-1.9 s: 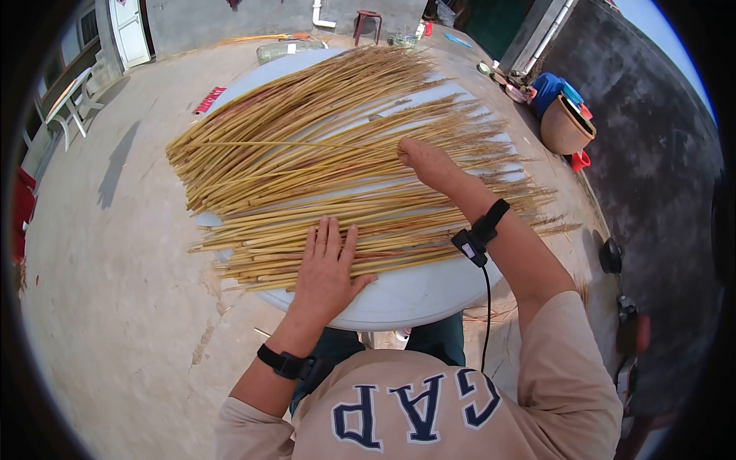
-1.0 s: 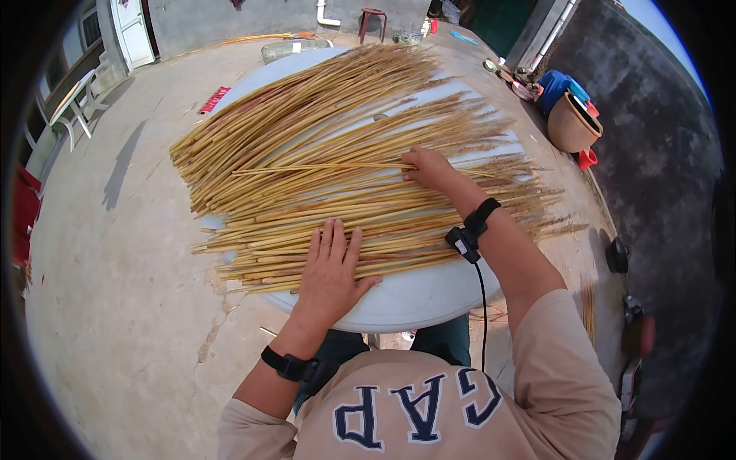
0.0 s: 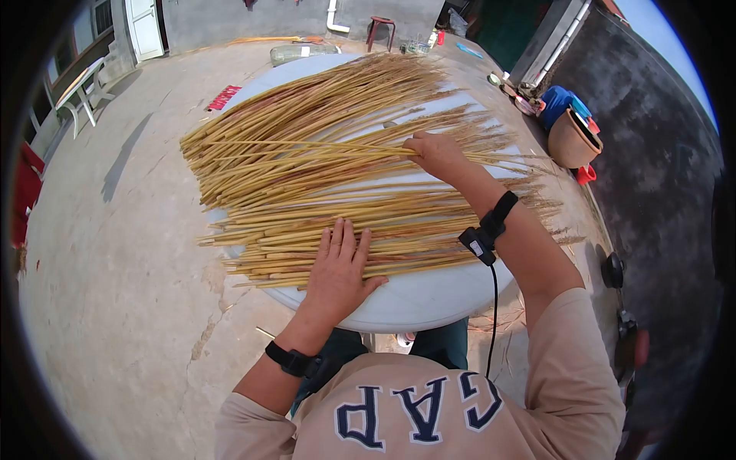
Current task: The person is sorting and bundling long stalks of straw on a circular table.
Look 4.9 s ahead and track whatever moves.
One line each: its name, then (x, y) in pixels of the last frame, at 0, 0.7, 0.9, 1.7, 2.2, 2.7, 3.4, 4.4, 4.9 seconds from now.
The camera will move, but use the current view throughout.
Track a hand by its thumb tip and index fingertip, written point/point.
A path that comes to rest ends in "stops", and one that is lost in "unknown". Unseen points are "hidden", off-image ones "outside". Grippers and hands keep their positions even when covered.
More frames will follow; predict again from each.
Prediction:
small bundle of straw stalks: (379, 151) (438, 225) (457, 205) (517, 163) (528, 197) (476, 203) stops
left hand: (384, 279)/(367, 230) (342, 271)/(339, 240) (356, 275)/(338, 278) (490, 260)/(487, 243) (402, 215)/(394, 180) (367, 205)/(369, 185) (369, 163)/(366, 160) (375, 168)/(367, 162) (371, 175)/(358, 164)
right hand: (408, 157)/(407, 147) (427, 230)/(420, 223) (467, 246)/(467, 227) (513, 207)/(496, 204) (536, 183)/(524, 186) (475, 197)/(466, 200) (474, 198)/(466, 201) unknown

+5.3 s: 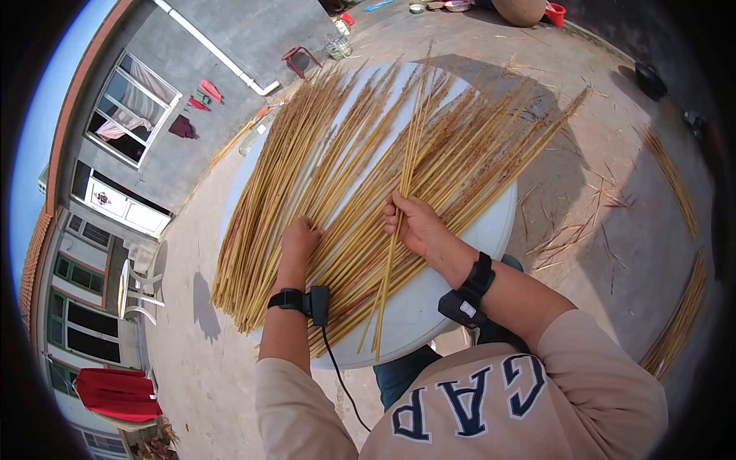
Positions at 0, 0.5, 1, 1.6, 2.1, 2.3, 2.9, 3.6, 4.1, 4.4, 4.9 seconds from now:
left hand: (324, 229)/(309, 227) (303, 223)/(294, 222) (322, 226)/(315, 225) (316, 227)/(309, 229) (358, 232)/(356, 217) (369, 243)/(365, 225) (324, 253)/(313, 235) (310, 229)/(308, 227) (309, 229)/(304, 225) (307, 230)/(304, 227) (298, 221)/(294, 217)

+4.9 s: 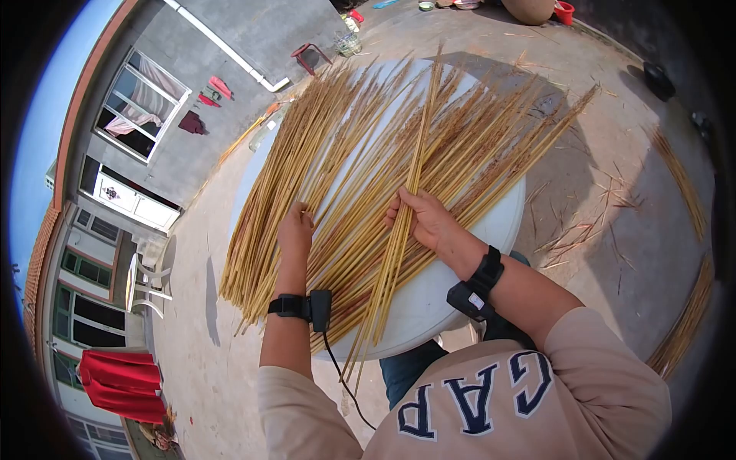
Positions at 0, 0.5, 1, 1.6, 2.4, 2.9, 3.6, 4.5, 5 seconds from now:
left hand: (309, 213)/(305, 209) (381, 251)/(380, 234) (313, 237)/(312, 233) (315, 238)/(312, 237) (359, 240)/(359, 233) (326, 230)/(307, 214) (321, 266)/(308, 244) (282, 258)/(278, 257) (370, 280)/(369, 264)
right hand: (404, 185)/(399, 197) (396, 192)/(390, 200) (403, 185)/(399, 199) (402, 186)/(399, 199) (394, 197)/(386, 189) (399, 187)/(396, 197) (399, 188)/(396, 196) (398, 188)/(395, 199) (395, 188)/(391, 193)

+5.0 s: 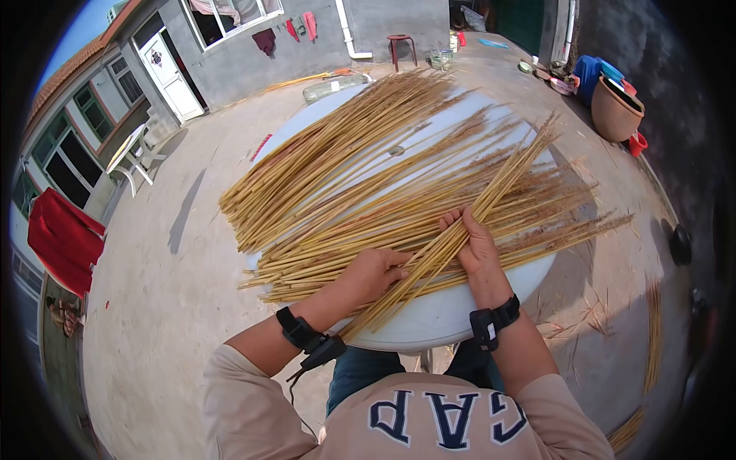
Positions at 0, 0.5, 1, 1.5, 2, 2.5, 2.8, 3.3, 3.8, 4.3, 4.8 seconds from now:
left hand: (406, 271)/(412, 256) (357, 235)/(351, 209) (357, 250)/(356, 218) (343, 221)/(335, 195) (329, 227)/(328, 219) (307, 202)/(304, 188) (325, 234)/(324, 218) (318, 227)/(323, 218) (307, 226)/(313, 220) (318, 223)/(319, 223) (300, 208)/(299, 205)

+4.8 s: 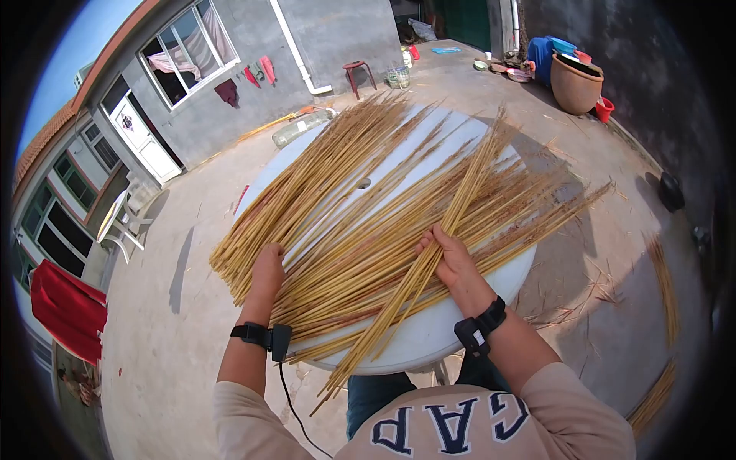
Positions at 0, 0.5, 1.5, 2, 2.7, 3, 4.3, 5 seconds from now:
left hand: (282, 256)/(281, 254) (305, 269)/(309, 261) (330, 247)/(329, 247) (313, 234)/(312, 231) (393, 280)/(395, 268) (379, 278)/(383, 272) (342, 277)/(341, 272) (355, 241)/(356, 237)

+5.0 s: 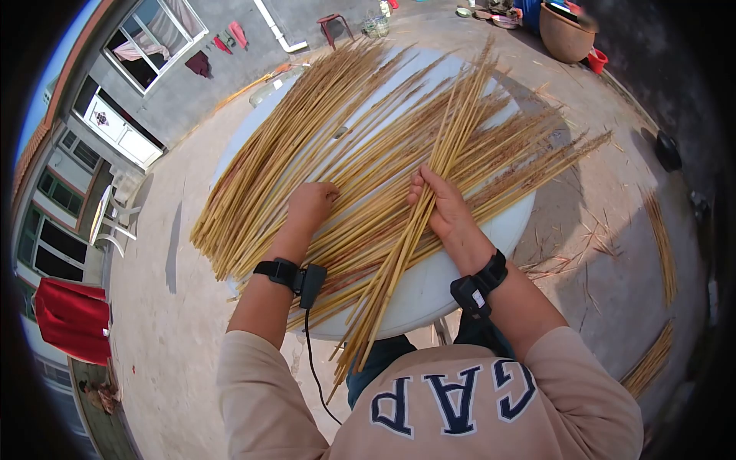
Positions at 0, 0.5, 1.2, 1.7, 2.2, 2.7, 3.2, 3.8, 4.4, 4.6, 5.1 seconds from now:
left hand: (334, 195)/(335, 191) (338, 183)/(335, 183) (332, 193)/(329, 193) (313, 175)/(312, 176) (304, 207)/(307, 197) (326, 218)/(325, 207) (280, 201)/(277, 200) (307, 199)/(300, 192) (306, 191)/(299, 186) (311, 193)/(306, 188) (305, 190)/(300, 187)

